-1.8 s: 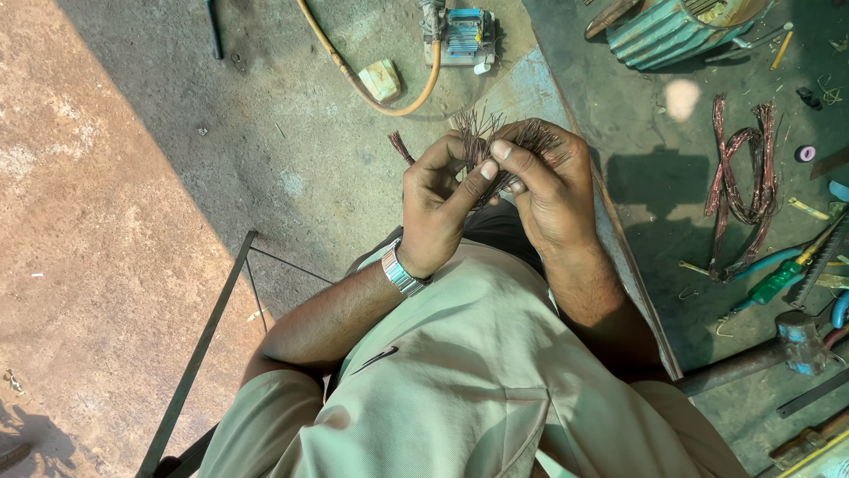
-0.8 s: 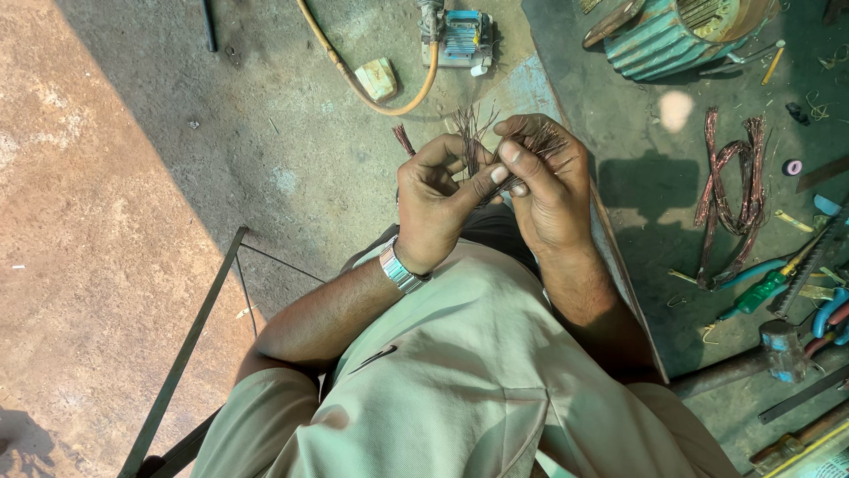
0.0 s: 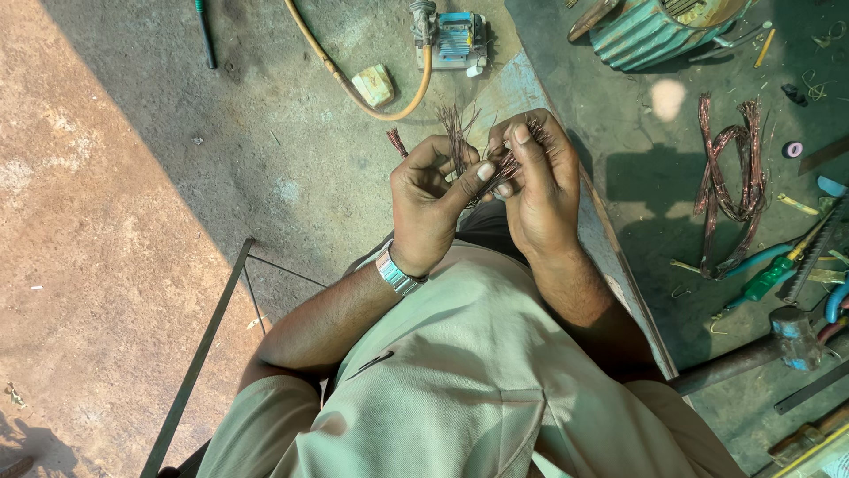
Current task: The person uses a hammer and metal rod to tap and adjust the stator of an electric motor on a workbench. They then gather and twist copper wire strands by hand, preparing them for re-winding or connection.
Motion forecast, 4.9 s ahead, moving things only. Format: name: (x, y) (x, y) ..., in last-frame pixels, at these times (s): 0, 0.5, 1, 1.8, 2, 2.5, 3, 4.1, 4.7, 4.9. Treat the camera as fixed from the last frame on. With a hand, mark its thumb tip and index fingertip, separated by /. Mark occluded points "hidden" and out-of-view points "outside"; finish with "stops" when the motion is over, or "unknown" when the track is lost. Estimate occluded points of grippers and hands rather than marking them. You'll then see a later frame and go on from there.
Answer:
frayed copper wire bundle: (487, 183) (483, 185) (480, 182) (444, 194) (415, 202) (406, 201) (397, 209) (372, 201) (358, 196) (358, 192)
left hand: (487, 168)/(477, 158) (498, 181)/(484, 172) (502, 181)/(482, 176) (439, 183)/(431, 165) (411, 191)/(403, 175) (399, 194)/(392, 181) (369, 196)/(360, 181) (352, 190)/(337, 187) (337, 180)/(327, 176) (338, 176)/(324, 175)
right hand: (521, 130)/(511, 142) (499, 170)/(491, 155) (497, 156)/(495, 160) (454, 170)/(444, 144) (420, 167)/(414, 152) (403, 161)/(398, 154) (383, 143)/(384, 147) (345, 157)/(339, 151) (329, 168)/(344, 154) (338, 158)/(333, 138)

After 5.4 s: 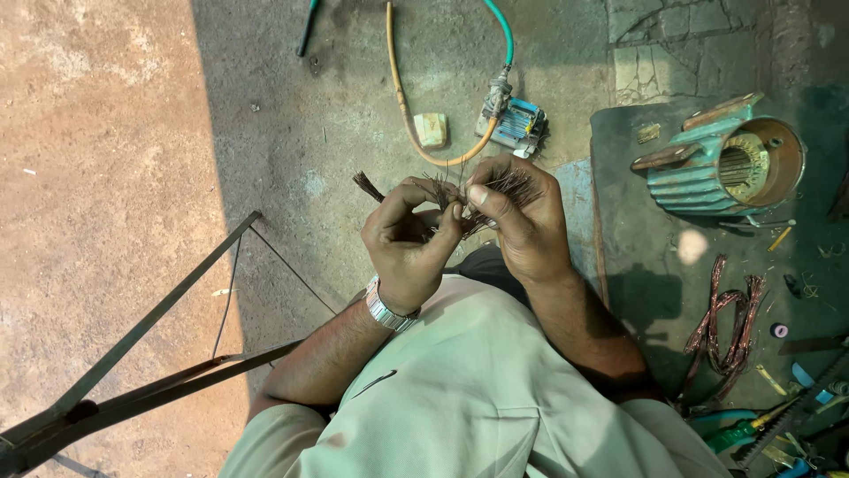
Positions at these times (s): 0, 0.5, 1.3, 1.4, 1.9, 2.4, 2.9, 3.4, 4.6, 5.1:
left hand: (458, 207)/(446, 199) (465, 207)/(457, 196) (475, 211)/(469, 200) (476, 212)/(469, 200) (468, 197)/(471, 193) (466, 192)/(463, 187) (455, 184)/(453, 179) (457, 184)/(458, 180) (462, 185)/(463, 172) (464, 189)/(463, 177)
right hand: (479, 191)/(476, 184) (492, 190)/(485, 165) (492, 181)/(484, 172) (492, 177)/(483, 174) (504, 169)/(492, 173) (508, 171)/(501, 175) (512, 173)/(506, 174) (505, 169)/(498, 165) (491, 175)/(492, 167) (487, 181)/(487, 156)

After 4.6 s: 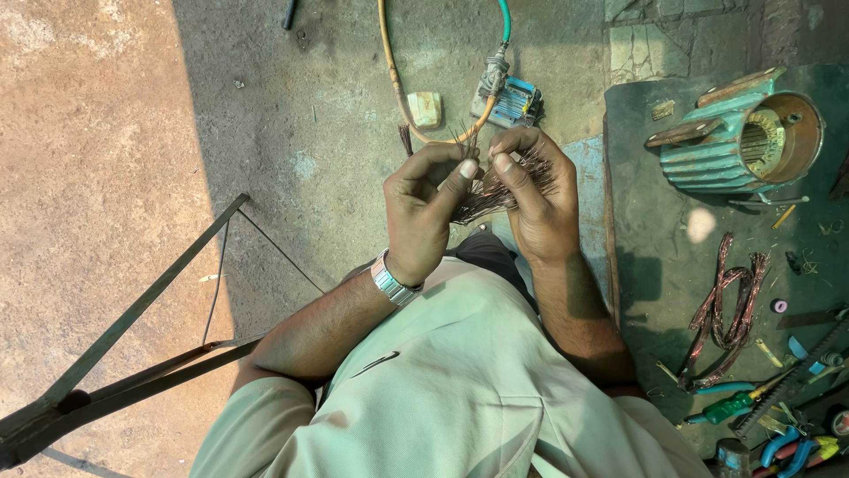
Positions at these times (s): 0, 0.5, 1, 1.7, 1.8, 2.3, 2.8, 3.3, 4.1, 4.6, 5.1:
right hand: (500, 159)/(501, 151) (497, 165)/(495, 140) (495, 161)/(490, 157) (492, 163)/(484, 150) (489, 165)/(486, 155) (492, 163)/(488, 158) (489, 162)/(487, 156) (501, 156)/(499, 150) (489, 165)/(490, 161) (502, 155)/(500, 148) (494, 162)/(490, 145)

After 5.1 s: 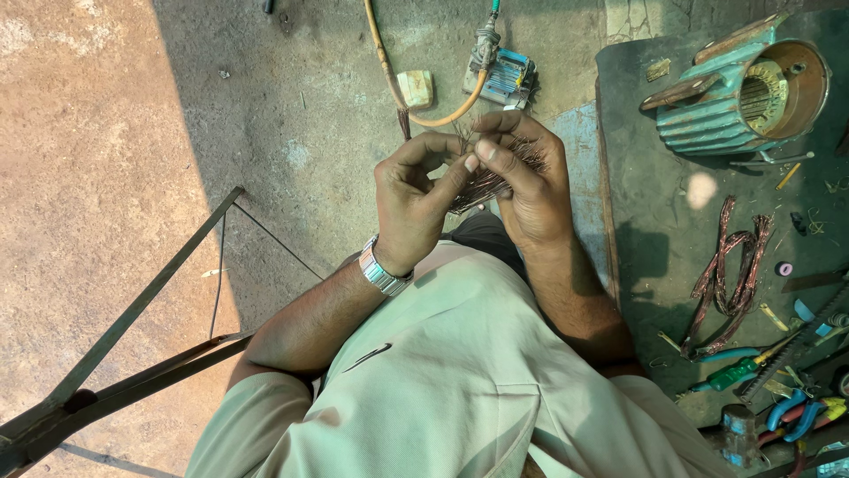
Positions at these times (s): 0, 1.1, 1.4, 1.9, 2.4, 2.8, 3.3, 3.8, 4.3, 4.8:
frayed copper wire bundle: (479, 189) (479, 188) (475, 189) (482, 188) (491, 188) (500, 189) (535, 239) (533, 246) (531, 233) (526, 225)
left hand: (472, 162)/(467, 150) (469, 159)/(474, 153) (461, 155)/(469, 154) (472, 159)/(475, 153) (481, 165)/(480, 155) (513, 200)/(514, 179) (547, 249)/(550, 254) (544, 276)/(559, 253) (534, 252)/(539, 247) (533, 252)/(537, 245)
right hand: (488, 145)/(483, 129) (489, 139)/(486, 131) (489, 140)/(488, 137) (484, 148)/(488, 133) (491, 143)/(506, 158) (497, 155)/(510, 164) (546, 201)/(526, 199) (545, 233)/(510, 178) (540, 250)/(523, 179) (548, 222)/(532, 198)

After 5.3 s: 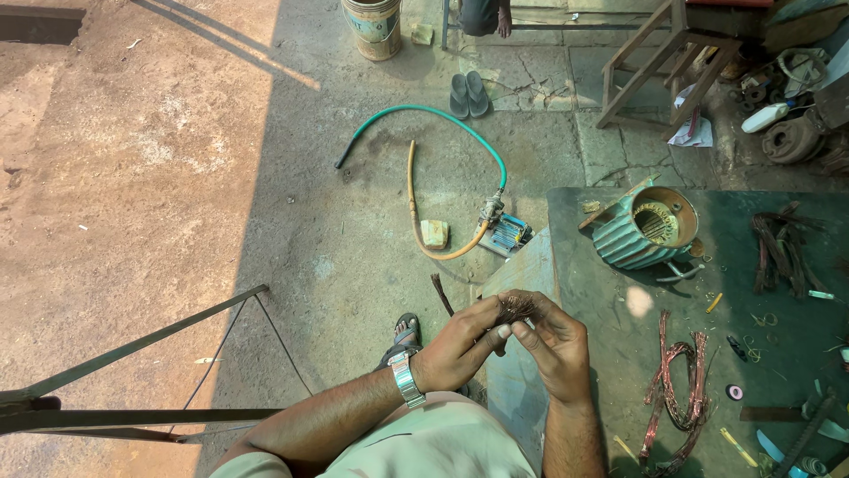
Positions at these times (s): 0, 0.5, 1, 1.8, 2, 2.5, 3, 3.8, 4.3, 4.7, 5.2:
frayed copper wire bundle: (507, 313) (503, 320) (500, 331) (484, 303) (474, 293) (466, 295) (466, 295) (467, 295) (463, 295) (471, 298) (474, 300)
left hand: (510, 331)/(512, 332) (512, 338)/(507, 334) (518, 350)/(494, 341) (507, 318)/(501, 316) (493, 308)/(489, 304) (488, 313)/(478, 308) (484, 311)/(472, 307) (484, 310)/(470, 307) (483, 308)/(464, 308) (488, 314)/(482, 310) (487, 315)/(486, 308)
right hand: (519, 325)/(515, 299) (531, 321)/(518, 303) (526, 328)/(526, 315) (548, 314)/(532, 299) (541, 311)/(529, 298) (519, 309)/(518, 289) (528, 303)/(526, 306) (509, 313)/(507, 308) (501, 319)/(501, 300) (516, 300)/(521, 301) (528, 296)/(517, 301)

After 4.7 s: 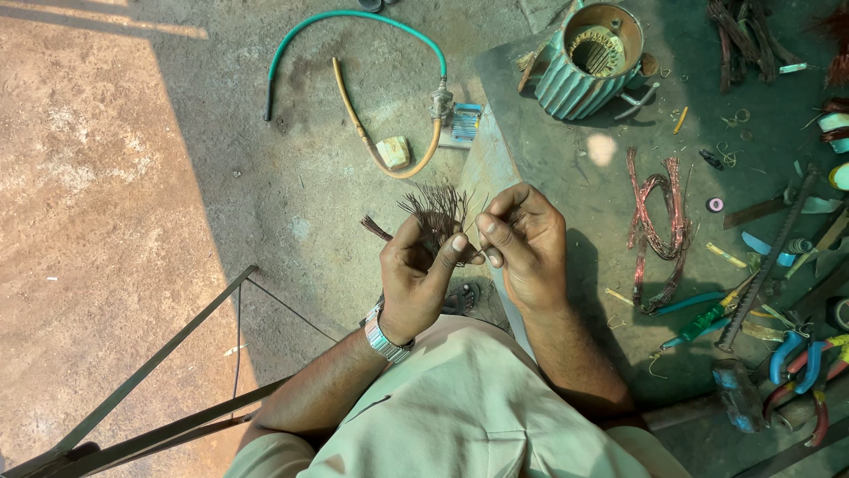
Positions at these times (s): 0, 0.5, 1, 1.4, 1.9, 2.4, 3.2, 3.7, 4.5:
right hand: (487, 217)/(494, 215) (498, 208)/(490, 215) (487, 215)/(486, 204) (491, 213)/(486, 211) (491, 213)/(487, 210) (479, 229)/(478, 208) (485, 221)/(485, 204) (498, 208)/(490, 211) (476, 229)/(477, 216)

